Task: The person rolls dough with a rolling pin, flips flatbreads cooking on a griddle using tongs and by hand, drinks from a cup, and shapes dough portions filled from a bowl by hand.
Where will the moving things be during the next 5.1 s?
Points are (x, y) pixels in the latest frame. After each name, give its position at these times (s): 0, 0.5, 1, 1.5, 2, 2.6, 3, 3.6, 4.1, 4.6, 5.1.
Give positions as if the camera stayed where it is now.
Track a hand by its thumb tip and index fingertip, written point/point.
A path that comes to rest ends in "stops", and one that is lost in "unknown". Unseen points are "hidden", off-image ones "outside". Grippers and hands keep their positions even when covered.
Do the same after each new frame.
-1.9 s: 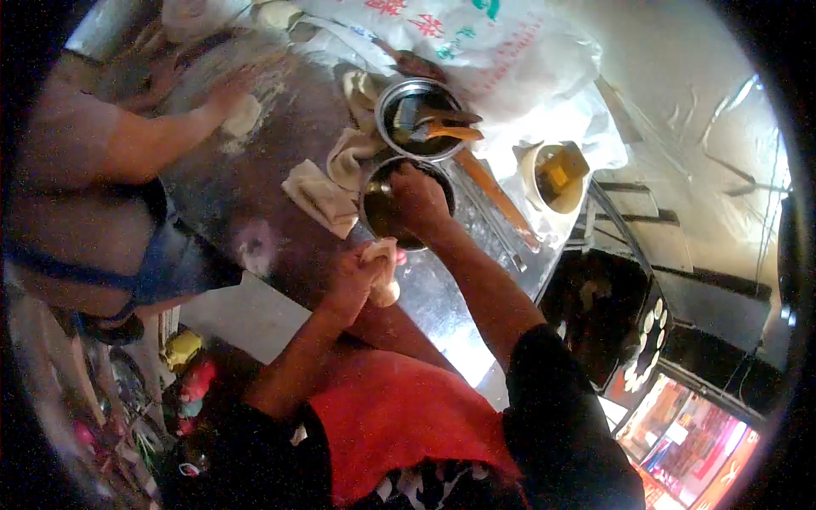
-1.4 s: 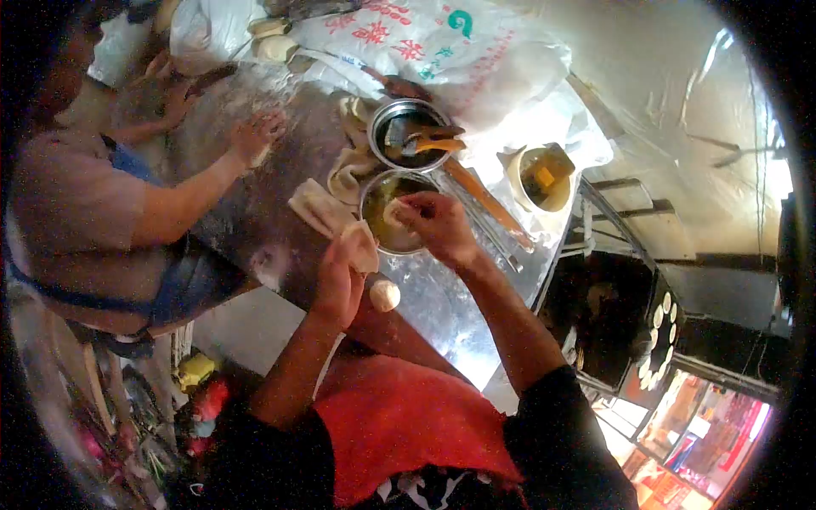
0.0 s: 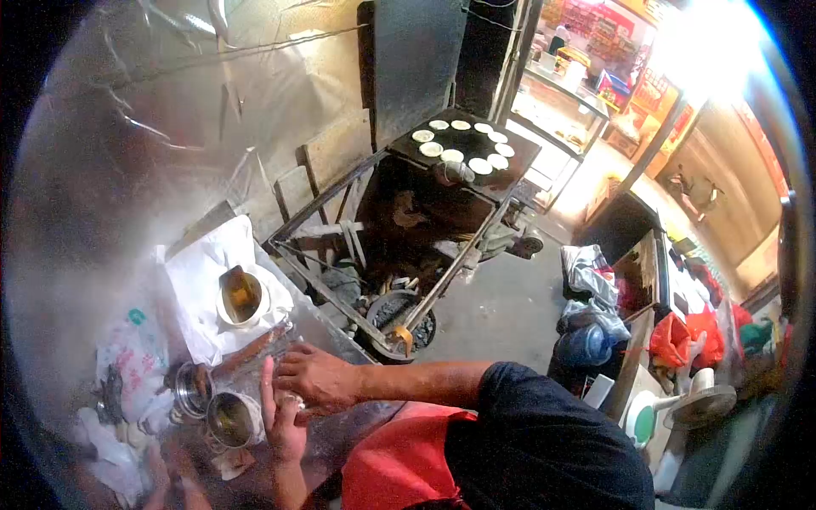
large dough portion: (293, 402) (275, 404) hidden hidden hidden (281, 371) (285, 389) (291, 411) (289, 402) stops
left hand: (293, 405)/(269, 361) (296, 408)/(264, 365) (284, 409)/(242, 365) (263, 400)/(264, 374) (266, 394)/(272, 363) (267, 392)/(266, 371) (272, 387)/(266, 367) (286, 404)/(284, 399) (272, 397)/(260, 385) (290, 377)/(270, 365) (287, 411)/(277, 406)
right hand: (303, 416)/(279, 387) (295, 410)/(272, 387) (277, 412)/(262, 393) (248, 388)/(247, 379) (248, 378)/(255, 375) (258, 368)/(264, 384) (262, 367)/(261, 387) (353, 364)/(352, 362) (317, 364)/(309, 358) (343, 369)/(337, 365) (377, 380)/(371, 376)

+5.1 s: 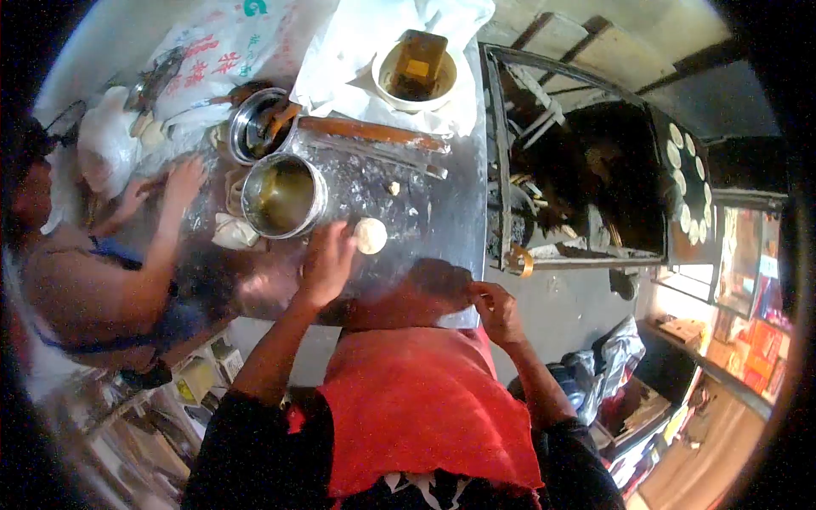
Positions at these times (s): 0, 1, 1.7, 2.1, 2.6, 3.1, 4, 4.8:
long metal tongs: (383, 156) (383, 156) (383, 156) (564, 297) (642, 380) (613, 395) (637, 356) (662, 342)
left hand: (358, 241)/(351, 223) (338, 276)/(340, 257) (437, 190)/(450, 178) (630, 323)/(639, 316) (665, 387)/(676, 382) (689, 330)/(691, 321) (770, 200)/(764, 196) (773, 209)/(771, 210)
right hand: (475, 297)/(473, 286) (434, 358)/(436, 354) (493, 396)/(494, 395) (580, 394)/(569, 393) (651, 389)/(649, 385) (602, 395)/(598, 395) (633, 364)/(633, 364) (666, 353)/(657, 356)

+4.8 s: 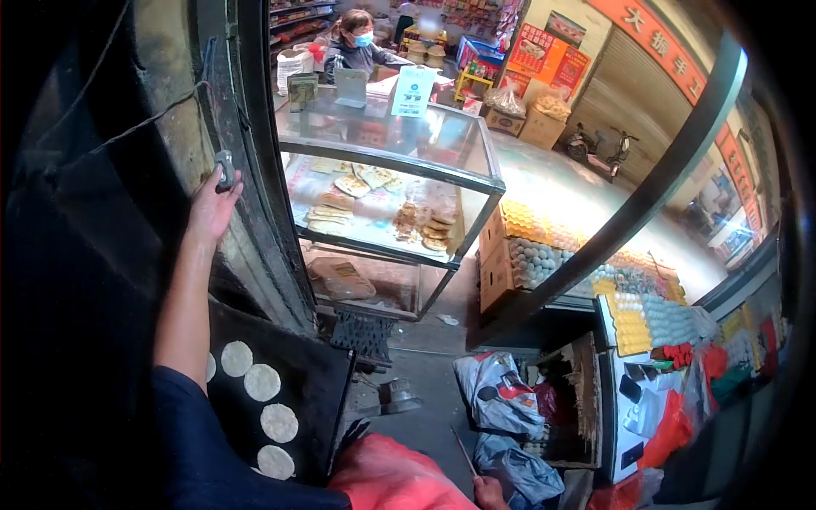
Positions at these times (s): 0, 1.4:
long metal tongs: (465, 455) (444, 458)
left hand: (216, 168)/(227, 166) outside
right hand: (475, 478)/(476, 482) (478, 499)/(472, 501)

